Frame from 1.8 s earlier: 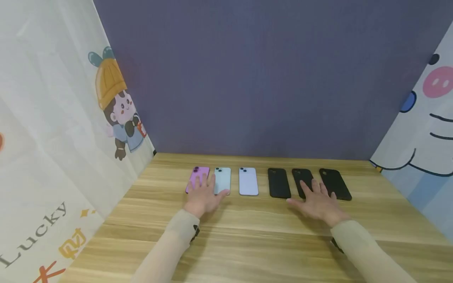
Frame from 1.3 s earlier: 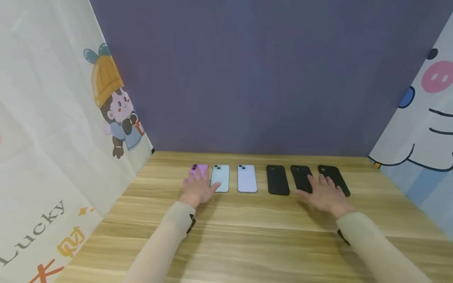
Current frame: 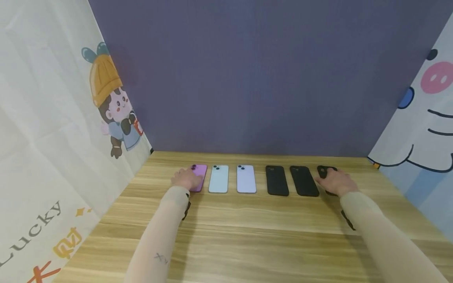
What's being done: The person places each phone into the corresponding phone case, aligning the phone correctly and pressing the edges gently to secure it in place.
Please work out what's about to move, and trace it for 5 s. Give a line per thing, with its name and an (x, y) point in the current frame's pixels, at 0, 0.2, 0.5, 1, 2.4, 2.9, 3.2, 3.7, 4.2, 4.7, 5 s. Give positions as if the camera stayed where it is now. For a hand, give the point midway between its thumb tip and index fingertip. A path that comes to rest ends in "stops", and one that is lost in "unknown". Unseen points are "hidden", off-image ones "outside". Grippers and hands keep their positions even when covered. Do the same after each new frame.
pink-purple smartphone: (198, 178) (198, 178) (198, 177) (198, 177) (197, 178) (195, 179) (195, 179) (195, 178) (198, 177) (205, 175) (211, 174)
black phone case: (331, 178) (330, 178) (330, 177) (330, 178) (330, 177) (330, 178) (330, 178) (328, 179) (324, 177) (318, 174) (311, 172)
right hand: (328, 175) (332, 178) (333, 182) (332, 184) (331, 185) (331, 184) (333, 183) (333, 184) (330, 182) (322, 178) (315, 177)

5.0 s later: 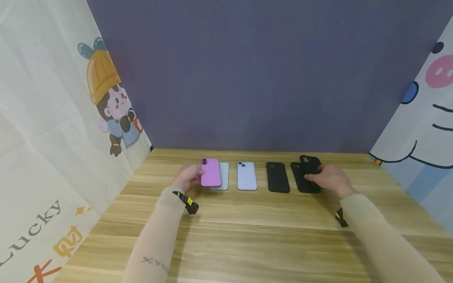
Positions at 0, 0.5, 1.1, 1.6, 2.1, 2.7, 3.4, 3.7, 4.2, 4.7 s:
pink-purple smartphone: (211, 172) (219, 173) (228, 175) (235, 177) (241, 177) (246, 177) (250, 177) stops
black phone case: (313, 169) (301, 168) (291, 168) (283, 169) (277, 169) (273, 168) (270, 167) (269, 167) (267, 167) (265, 168)
left hand: (206, 172) (214, 173) (224, 176) (230, 177) (236, 177) (241, 176) (245, 176) stops
right hand: (316, 174) (304, 172) (294, 170) (287, 172) (281, 172) (276, 171) (274, 171) (272, 172) (270, 172) (268, 172)

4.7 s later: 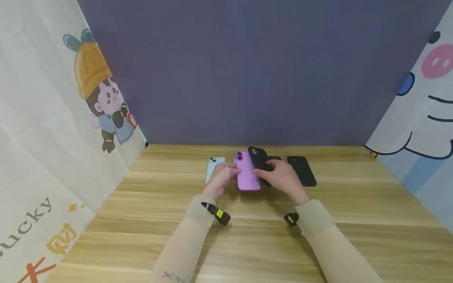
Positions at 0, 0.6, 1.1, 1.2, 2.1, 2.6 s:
black phone case: (260, 163) (260, 163) (258, 164) (258, 164) (253, 167) (252, 167)
right hand: (264, 167) (263, 167) (262, 168) (262, 168) (257, 169) (255, 170)

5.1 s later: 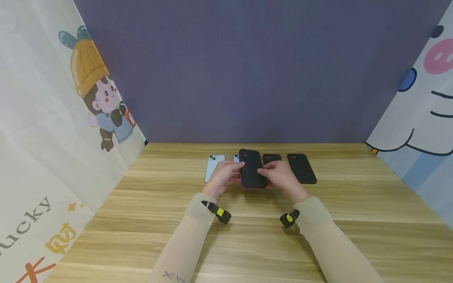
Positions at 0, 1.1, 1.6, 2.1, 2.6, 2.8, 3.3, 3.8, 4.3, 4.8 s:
pink-purple smartphone: (252, 169) (256, 176) (257, 179) (258, 181) (260, 187) (261, 188) (260, 188) (258, 186) (259, 181) hidden
black phone case: (253, 168) (256, 176) (257, 179) (258, 181) (260, 187) (261, 188) (260, 188) (258, 186) (259, 181) (264, 174)
left hand: (247, 165) (252, 172) (254, 174) (256, 176) (259, 181) (260, 182) (259, 182) (257, 180) (257, 176) (253, 175)
right hand: (263, 170) (273, 162) (274, 164) (273, 164) (269, 163) (267, 165) (267, 165) (265, 166) (267, 163) (278, 157)

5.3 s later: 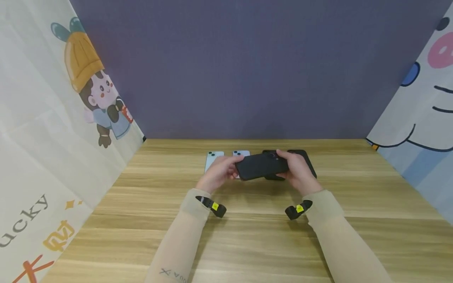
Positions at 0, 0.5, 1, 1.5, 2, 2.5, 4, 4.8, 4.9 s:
left hand: (246, 162) (240, 156) (239, 156) (239, 156) (238, 155) (240, 158) (240, 165) stops

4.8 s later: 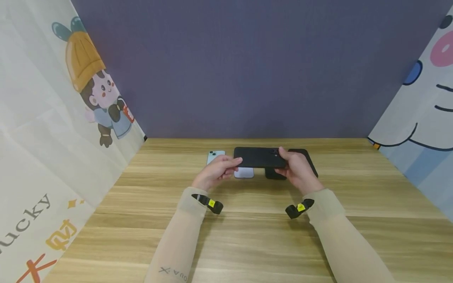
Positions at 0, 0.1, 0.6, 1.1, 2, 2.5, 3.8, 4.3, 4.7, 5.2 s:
black phone case: (260, 157) (260, 157) (259, 160) (256, 169) (254, 157) (256, 159) (255, 164) (254, 165) stops
left hand: (239, 166) (239, 165) (240, 162) (246, 165) (246, 160) (248, 167) (260, 173) (258, 174) (257, 174) (253, 173)
right hand: (280, 150) (279, 150) (277, 151) (273, 155) (268, 159) (269, 159) (264, 166) stops

